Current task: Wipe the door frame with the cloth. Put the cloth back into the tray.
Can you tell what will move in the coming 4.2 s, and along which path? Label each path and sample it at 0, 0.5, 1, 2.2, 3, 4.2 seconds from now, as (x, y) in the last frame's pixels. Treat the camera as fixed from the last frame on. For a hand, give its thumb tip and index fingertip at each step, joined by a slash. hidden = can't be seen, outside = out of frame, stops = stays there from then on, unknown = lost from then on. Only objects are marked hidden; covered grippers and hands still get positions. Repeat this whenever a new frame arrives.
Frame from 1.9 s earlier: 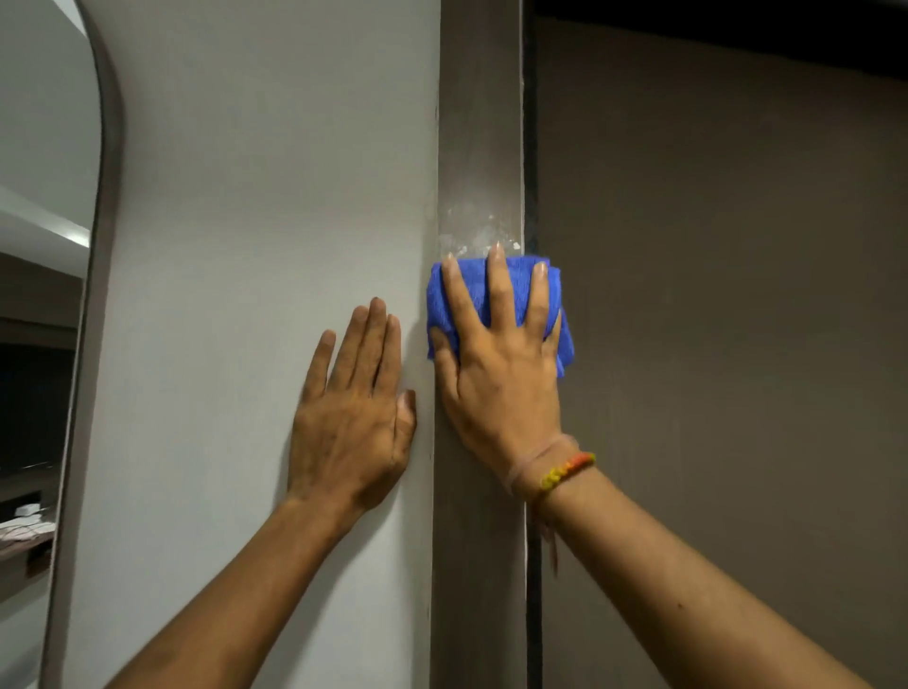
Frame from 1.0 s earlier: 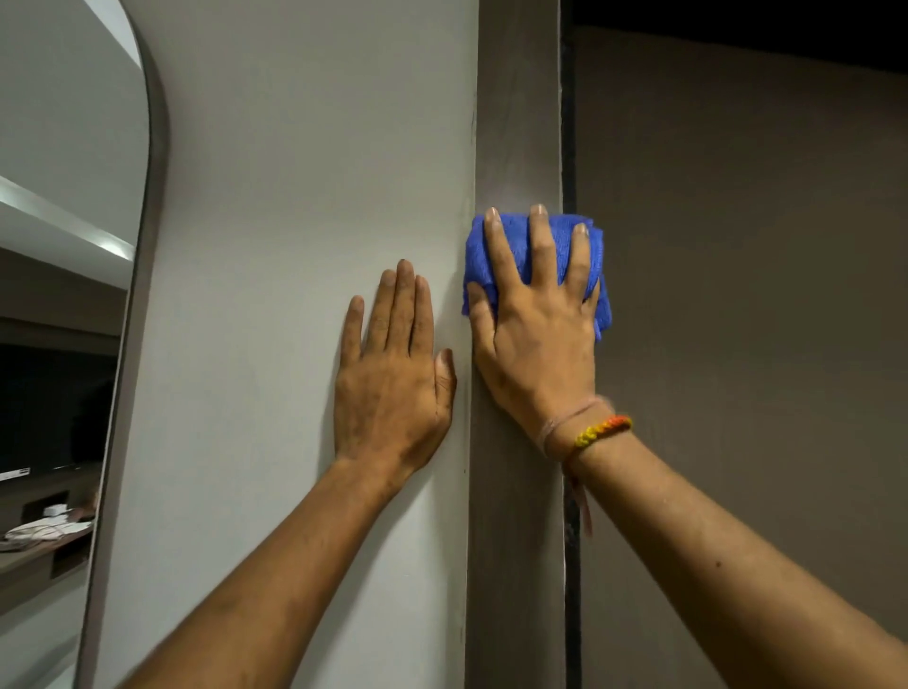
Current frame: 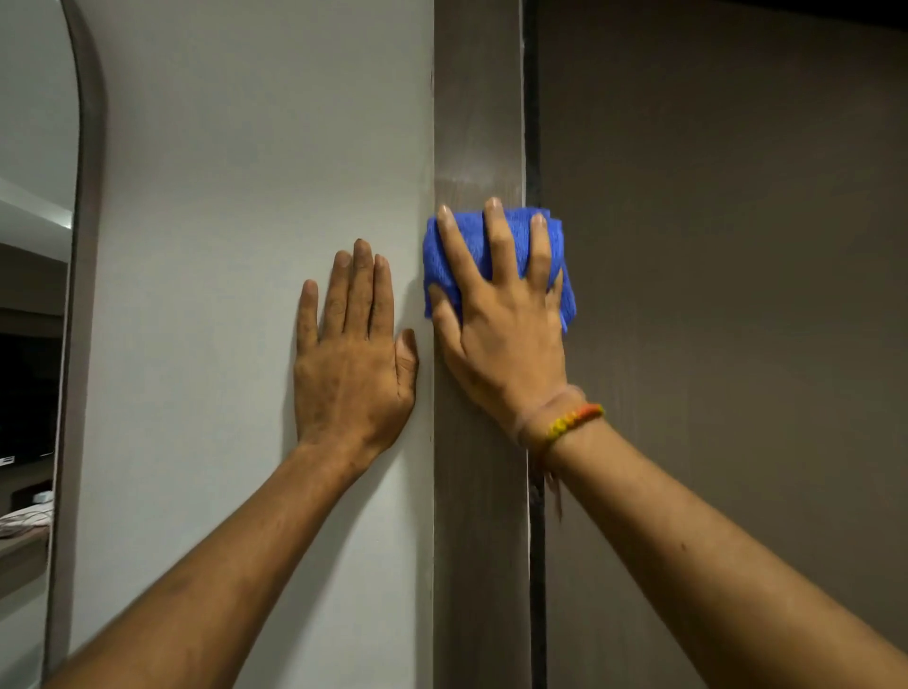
blue folded cloth: (498, 270) (498, 311) (499, 352) (544, 460) hidden hidden
left hand: (407, 326)/(374, 255) (405, 330)/(374, 255) (404, 339)/(375, 264) (474, 431)/(465, 379) unknown
right hand: (429, 289)/(448, 214) (435, 333)/(454, 258) (440, 379)/(454, 304) (534, 504)/(524, 414) unknown

